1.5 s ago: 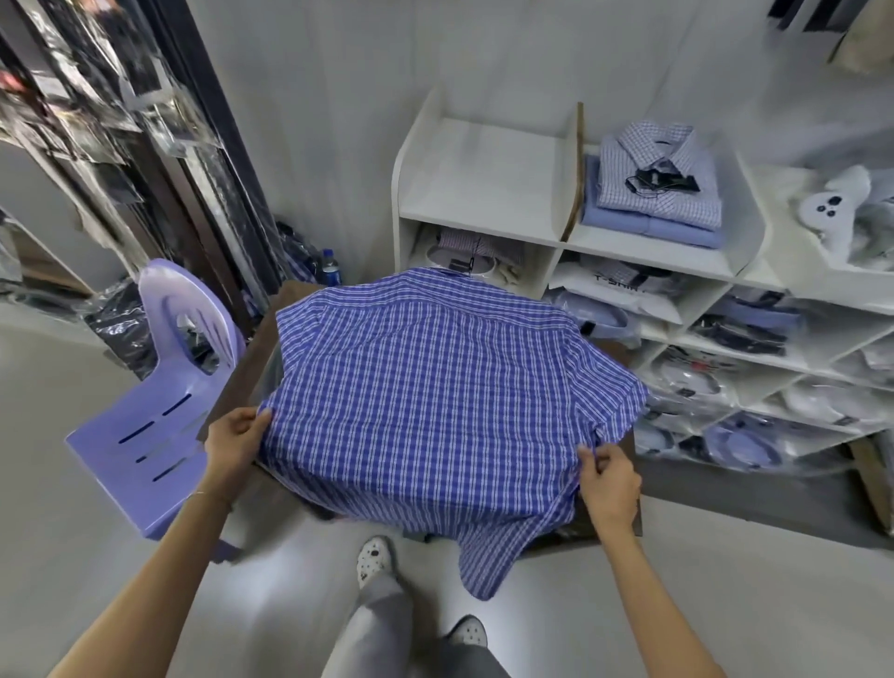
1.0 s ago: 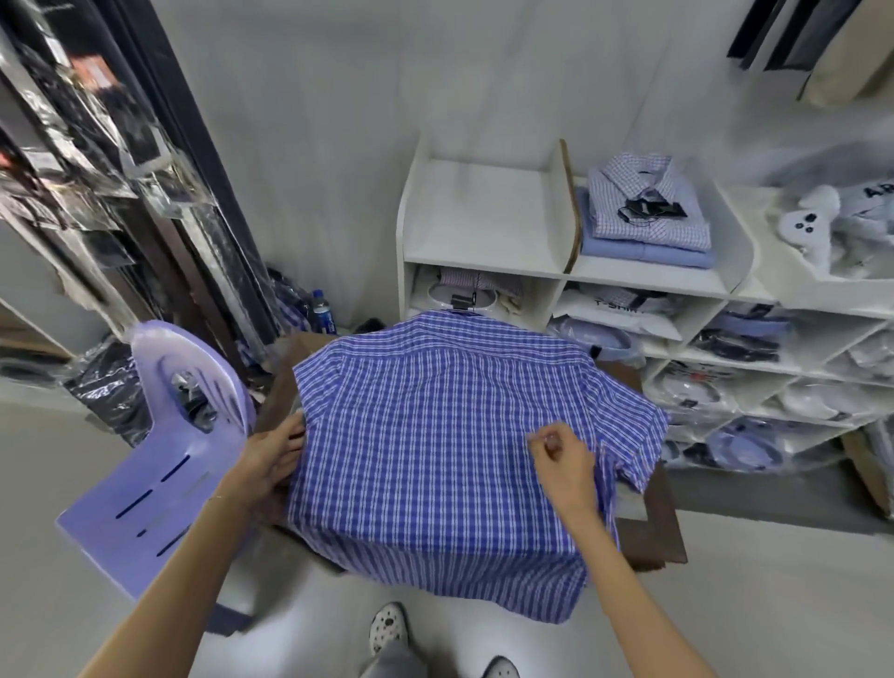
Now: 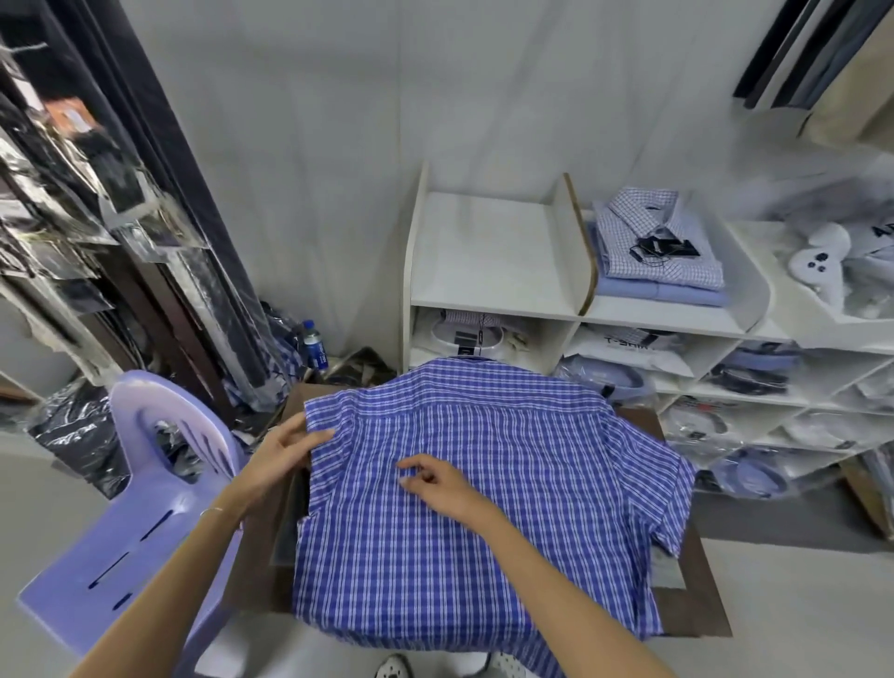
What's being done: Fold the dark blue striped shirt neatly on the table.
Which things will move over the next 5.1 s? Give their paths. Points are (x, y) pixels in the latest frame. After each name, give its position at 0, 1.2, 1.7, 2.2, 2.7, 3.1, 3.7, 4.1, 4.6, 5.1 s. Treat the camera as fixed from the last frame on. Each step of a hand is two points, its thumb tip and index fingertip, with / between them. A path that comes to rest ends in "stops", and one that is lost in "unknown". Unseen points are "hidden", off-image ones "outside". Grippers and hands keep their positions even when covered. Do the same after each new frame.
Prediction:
dark blue striped shirt: (482, 496) (492, 504) (495, 510) (493, 524) (545, 531) (547, 503) (506, 489) (494, 480) (512, 483) (523, 493)
left hand: (332, 434)/(338, 412) (351, 421)/(361, 439) (282, 668)/(280, 627) (320, 652)/(320, 652) (446, 658)/(444, 657) (460, 567)/(448, 592) (424, 493)/(423, 505) (412, 485)/(413, 498) (392, 510)/(388, 527) (417, 625)/(402, 651)
right hand: (401, 477)/(396, 465) (405, 418)/(403, 442) (404, 461)/(411, 466) (408, 459)/(412, 467) (499, 401)/(506, 421) (529, 418)/(542, 440) (442, 357)/(443, 364) (433, 345)/(431, 349) (408, 490)/(413, 487) (407, 521)/(411, 522)

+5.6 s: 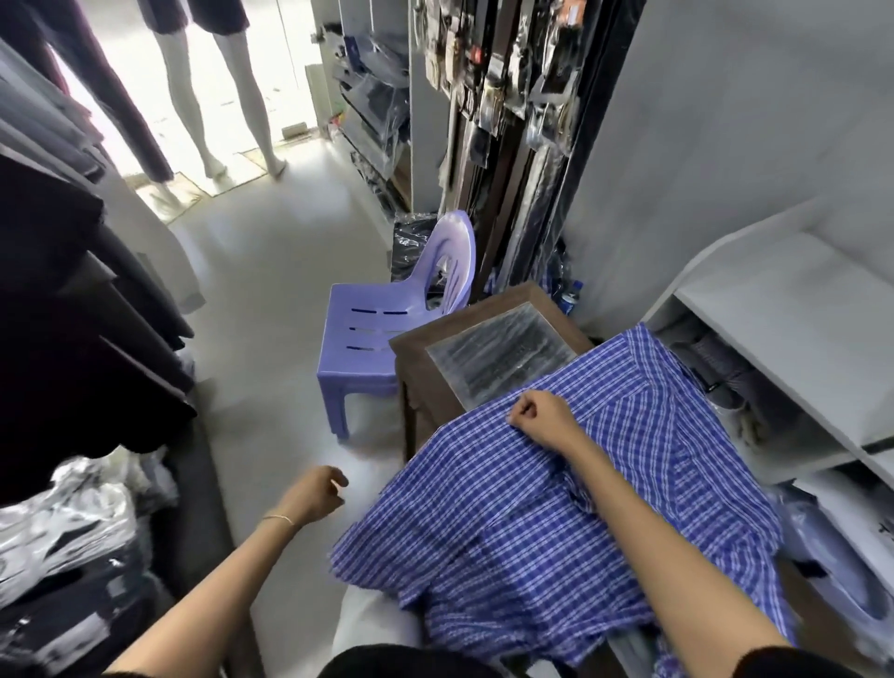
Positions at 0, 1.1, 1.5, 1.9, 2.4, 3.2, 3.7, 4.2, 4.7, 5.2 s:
dark blue striped shirt: (573, 510) (609, 502) (607, 506) (608, 501) (605, 505) (591, 477) (585, 474) (592, 472) (598, 462) (594, 456)
left hand: (336, 499)/(343, 488) (445, 439)/(439, 444) (441, 431)/(438, 443) (436, 414)/(435, 423) (575, 409)/(577, 415) (661, 387)/(647, 411) (630, 330)/(620, 327) (623, 333)/(620, 339) (640, 326)/(635, 329) (695, 345)/(703, 345)
right hand: (509, 417)/(516, 421) (508, 498)/(511, 511) (509, 498)/(508, 506) (534, 486)/(526, 514) (661, 483)/(662, 486) (630, 437)/(647, 434) (594, 441)/(604, 454) (543, 440)/(555, 466) (579, 415)/(559, 467) (592, 472)/(587, 489)

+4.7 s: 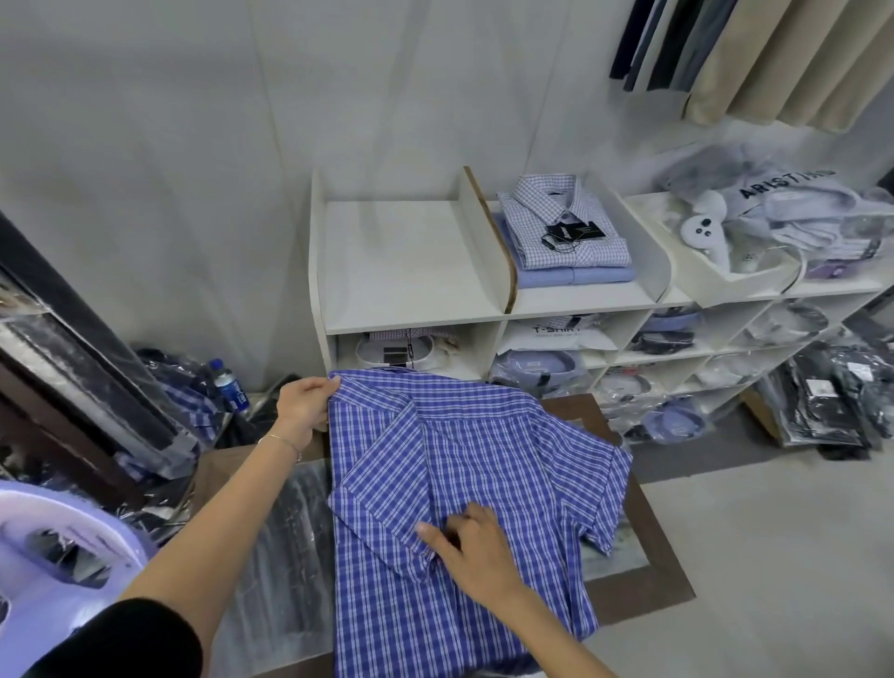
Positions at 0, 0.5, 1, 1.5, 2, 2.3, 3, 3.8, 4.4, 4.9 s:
dark blue striped shirt: (454, 510) (450, 514) (466, 514) (480, 513) (491, 520) (488, 542) (416, 565) (422, 529) (418, 522) (418, 529)
left hand: (339, 382)/(337, 386) (393, 362)/(394, 355) (583, 429)/(588, 421) (587, 452)/(579, 433) (590, 422)/(583, 416) (577, 404)/(567, 403) (387, 441)/(384, 444) (461, 387)/(452, 397) (453, 380)/(441, 382) (448, 406)/(434, 389)
right hand: (420, 524)/(446, 555) (463, 525)/(479, 542) (590, 621)/(598, 627) (589, 629)/(587, 629) (589, 651)/(600, 649) (594, 661)/(588, 638) outside/(462, 658) (502, 608)/(511, 618) (499, 607)/(514, 621) (491, 612)/(510, 630)

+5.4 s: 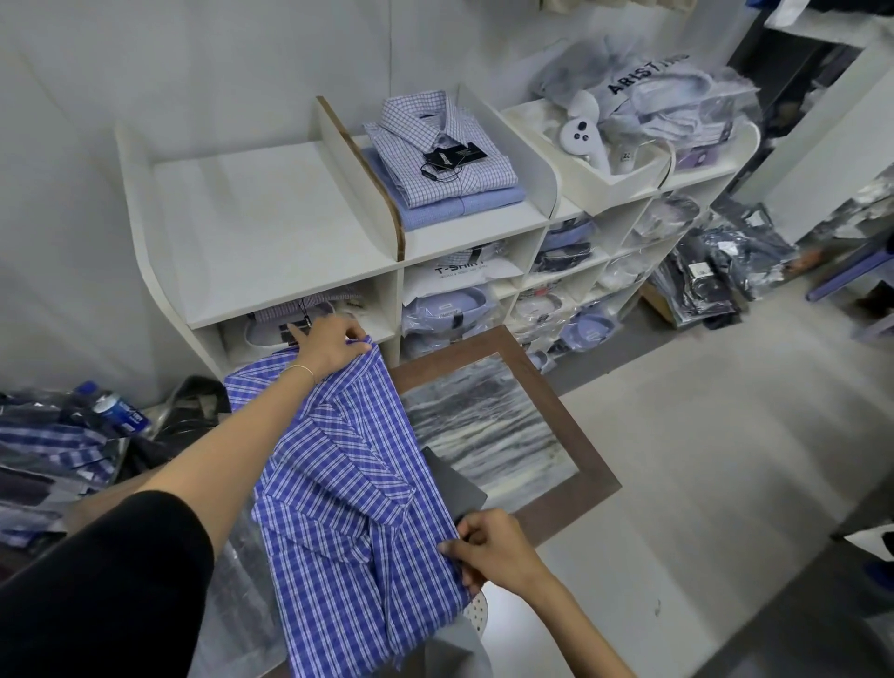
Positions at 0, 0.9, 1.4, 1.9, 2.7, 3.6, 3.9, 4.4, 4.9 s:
dark blue striped shirt: (356, 503) (357, 510) (367, 527) (379, 549) (364, 524) (357, 484) (362, 487) (362, 503) (353, 509)
left hand: (369, 340)/(363, 344) (381, 614)/(394, 586) outside outside (283, 476)/(259, 447) (319, 394)/(301, 398) (309, 399)/(296, 384) (290, 455)/(254, 433) (380, 523)/(372, 470)
right hand: (439, 546)/(455, 556) (470, 615)/(470, 622) (484, 624)/(488, 594) (489, 604)/(490, 609) (366, 451)/(371, 435) (391, 454)/(403, 475) (385, 476)/(411, 506) (416, 468)/(447, 462) (400, 531)/(388, 509)

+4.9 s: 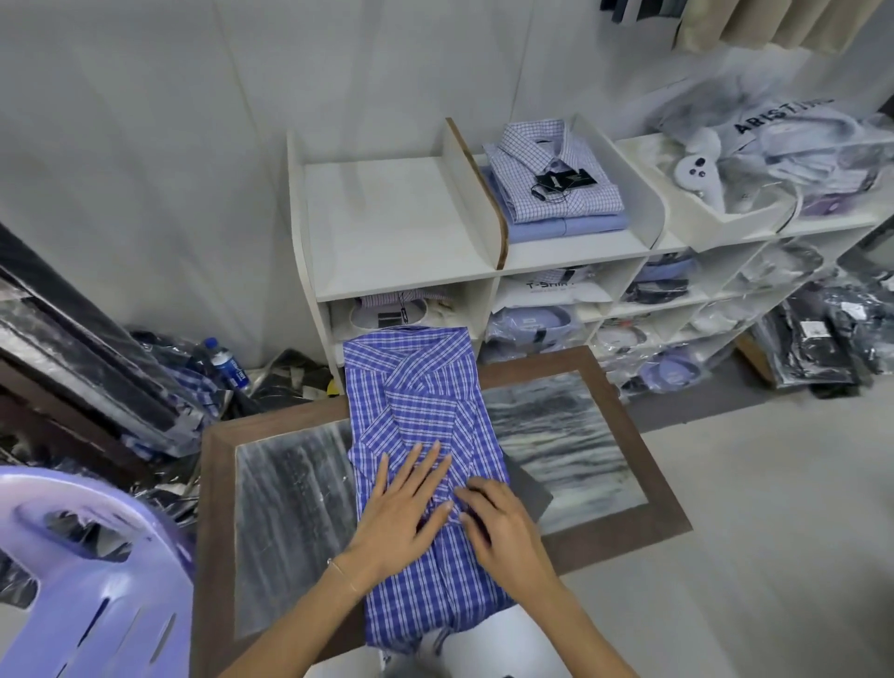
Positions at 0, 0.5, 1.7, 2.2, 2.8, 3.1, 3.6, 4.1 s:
dark blue striped shirt: (426, 482) (440, 503) (449, 560) (460, 609) (457, 557) (444, 513) (442, 508) (452, 544)
left hand: (448, 500)/(447, 452) (449, 528)/(436, 482) outside outside (362, 526)/(420, 521) (431, 608)/(408, 540) outside outside
right hand: (465, 513)/(456, 491) (502, 628)/(480, 608) outside outside (547, 484)/(495, 501) (501, 514)/(487, 504) (546, 623)/(546, 605) (541, 644)/(542, 634)

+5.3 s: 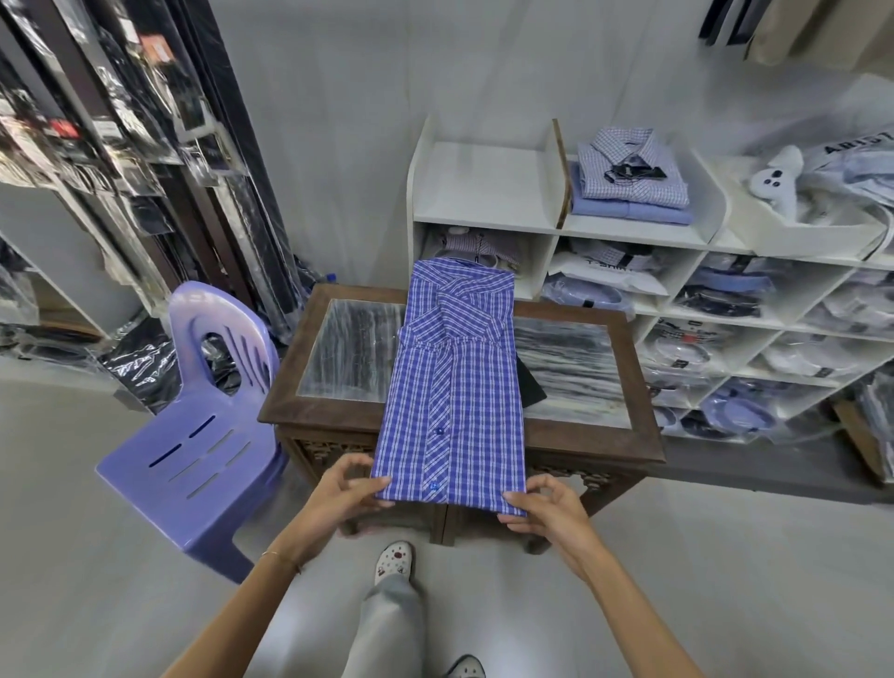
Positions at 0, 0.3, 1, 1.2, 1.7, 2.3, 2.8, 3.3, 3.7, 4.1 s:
dark blue striped shirt: (454, 384) (459, 381) (467, 359) (469, 360) (459, 366) (457, 317) (453, 334) (453, 310) (447, 314) (447, 319)
left hand: (390, 482)/(385, 469) (383, 463)/(386, 442) (427, 434)/(439, 427) (437, 423)/(423, 434) (426, 405)/(398, 421) (421, 272)/(422, 287) (411, 290)/(408, 310) (405, 283)/(396, 309) (404, 304)/(404, 320) (401, 305)/(402, 330)
right hand: (503, 495)/(515, 489) (518, 487)/(509, 487) (526, 464)/(523, 423) (524, 459)/(566, 403) (505, 423)/(501, 420) (504, 301)/(509, 331) (494, 296)/(500, 311) (499, 270)/(497, 291) (494, 300)/(489, 317) (500, 309)/(496, 327)

